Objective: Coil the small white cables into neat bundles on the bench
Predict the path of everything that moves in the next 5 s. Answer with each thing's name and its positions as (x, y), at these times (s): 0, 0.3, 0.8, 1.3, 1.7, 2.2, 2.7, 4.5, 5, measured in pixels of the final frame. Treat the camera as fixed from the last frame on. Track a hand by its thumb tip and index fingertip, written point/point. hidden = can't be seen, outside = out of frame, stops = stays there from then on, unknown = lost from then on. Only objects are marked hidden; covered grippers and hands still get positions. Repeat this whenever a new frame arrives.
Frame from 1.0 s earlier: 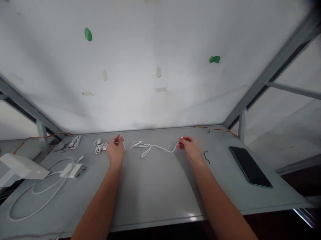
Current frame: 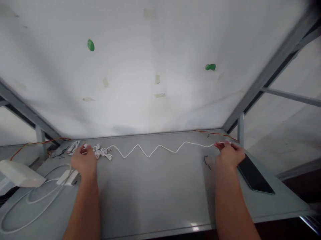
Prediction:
small white cable: (150, 152) (157, 151) (157, 158) (158, 157) (156, 155) (153, 152) (148, 149) (147, 153) (144, 153)
black twist tie: (206, 162) (206, 162) (206, 162) (206, 162) (206, 162) (185, 152) (146, 151) (148, 153) (146, 154)
left hand: (92, 145)/(91, 146) (134, 149)/(134, 153) (155, 154)/(157, 157) (154, 151)/(156, 150) (152, 150)/(155, 153) (149, 150)/(151, 148) (143, 150)/(144, 144) (148, 148)/(150, 156) (145, 149)/(148, 155)
right hand: (221, 140)/(228, 143) (178, 151)/(184, 148) (155, 160)/(157, 154) (159, 148)/(160, 153) (178, 153)/(179, 152) (186, 156)/(187, 158) (146, 151)/(149, 153) (150, 154)/(147, 156) (148, 153)/(150, 152)

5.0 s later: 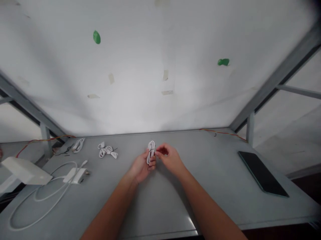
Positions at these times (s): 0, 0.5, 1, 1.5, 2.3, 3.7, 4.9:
small white cable: (150, 152) (150, 152) (150, 153) (151, 155) (155, 154) (161, 154) (161, 154)
black twist tie: (153, 153) (152, 153) (153, 153) (154, 154) (156, 156) (161, 152) (161, 152)
left hand: (151, 147)/(155, 154) (149, 149)/(153, 153) (149, 151)/(153, 153) (152, 152)/(153, 157) (158, 156)/(155, 156) (149, 153)/(148, 145) (150, 155)/(150, 146)
right hand: (155, 152)/(157, 151) (157, 154)/(156, 156) (159, 154)/(157, 156) (155, 159)/(148, 162) (158, 152)/(159, 154) (170, 153)/(169, 144) (169, 154)/(167, 145)

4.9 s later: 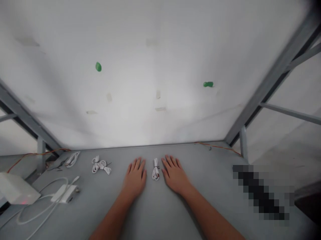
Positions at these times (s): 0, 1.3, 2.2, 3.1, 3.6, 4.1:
small white cable: (155, 170) (155, 170) (108, 155) (99, 167) stops
small white cable: (105, 167) (105, 167) hidden (142, 162) (156, 171) (157, 176)
black twist tie: (106, 166) (106, 166) hidden (143, 164) (150, 167) (159, 170)
left hand: (144, 170)/(145, 160) (143, 170)/(144, 160) (116, 159)/(113, 153) (141, 173)/(143, 169) (152, 171)/(150, 163) (161, 178)/(161, 166)
right hand: (163, 169)/(162, 159) (163, 169)/(162, 159) (169, 168)/(164, 159) (159, 167)/(158, 169) (158, 168)/(158, 174) (158, 166)/(160, 175)

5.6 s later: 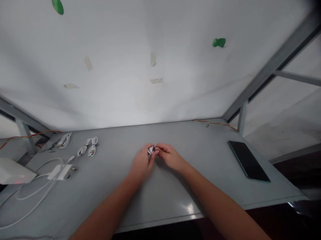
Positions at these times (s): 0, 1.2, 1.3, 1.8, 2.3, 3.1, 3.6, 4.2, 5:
small white cable: (93, 147) (93, 147) (93, 147) (93, 147) (112, 139) (152, 142) (152, 149) (153, 152) (134, 141)
small white cable: (151, 151) (136, 148) (140, 147) (157, 142) (196, 128) stops
black twist tie: (94, 145) (94, 145) (94, 145) (94, 145) (116, 144) (153, 143) (153, 146) (154, 148) (169, 147)
black twist tie: (155, 148) (191, 152) stops
left hand: (157, 152)/(154, 146) (140, 137)/(140, 140) (145, 139)/(144, 140) (150, 147)/(147, 138) (112, 144)/(111, 144) (153, 147)/(153, 146) (155, 150)/(153, 141) (158, 157)/(154, 139) (136, 136)/(142, 139)
right hand: (153, 148)/(157, 155) (194, 146)/(203, 149) (187, 138)/(194, 143) (161, 139)/(161, 139) (178, 133)/(179, 132) (155, 144)/(155, 148) (155, 146)/(155, 151) (154, 148)/(155, 153) (176, 146)/(177, 151)

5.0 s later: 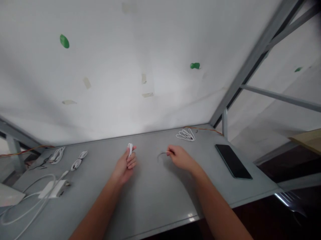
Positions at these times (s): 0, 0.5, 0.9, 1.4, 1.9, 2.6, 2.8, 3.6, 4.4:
small white cable: (130, 151) (141, 155) (162, 142) (173, 136) stops
small white cable: (79, 161) (79, 161) (79, 161) (109, 151) (142, 154) (143, 153) (142, 155) (145, 157) (143, 159)
black twist tie: (162, 154) (175, 158) (184, 162) stops
black twist tie: (80, 159) (80, 159) (80, 159) (112, 155) (144, 152) (145, 152) (144, 153) (147, 155) (144, 158)
left hand: (131, 146)/(137, 148) (143, 155)/(144, 155) (117, 157)/(112, 148) (109, 153)/(108, 150) (141, 154)/(144, 153) (144, 159)/(146, 151) (143, 158)/(146, 152) (140, 160)/(150, 154) (143, 153)/(143, 151)
right hand: (169, 152)/(171, 157) (164, 149)/(162, 148) (164, 145)/(161, 143) (155, 151)/(153, 151) (144, 154)/(146, 156) (144, 156)/(148, 153) (146, 155)/(148, 153) (144, 152)/(148, 157) (149, 158)/(147, 162)

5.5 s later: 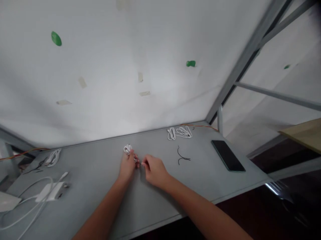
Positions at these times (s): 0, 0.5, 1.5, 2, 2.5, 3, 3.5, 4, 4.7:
small white cable: (135, 153) (131, 151) (141, 154) (144, 157) (142, 154) (143, 152) (140, 151) (136, 148) (140, 157)
black twist tie: (140, 162) (177, 149) (177, 152) stops
right hand: (146, 164)/(144, 165) (178, 153)/(177, 151) (138, 150)/(143, 151) (138, 153)/(141, 155) (140, 149)/(143, 152) (141, 149)/(141, 151) (142, 147)/(143, 144) (184, 128)/(184, 131) (181, 123)/(181, 126)

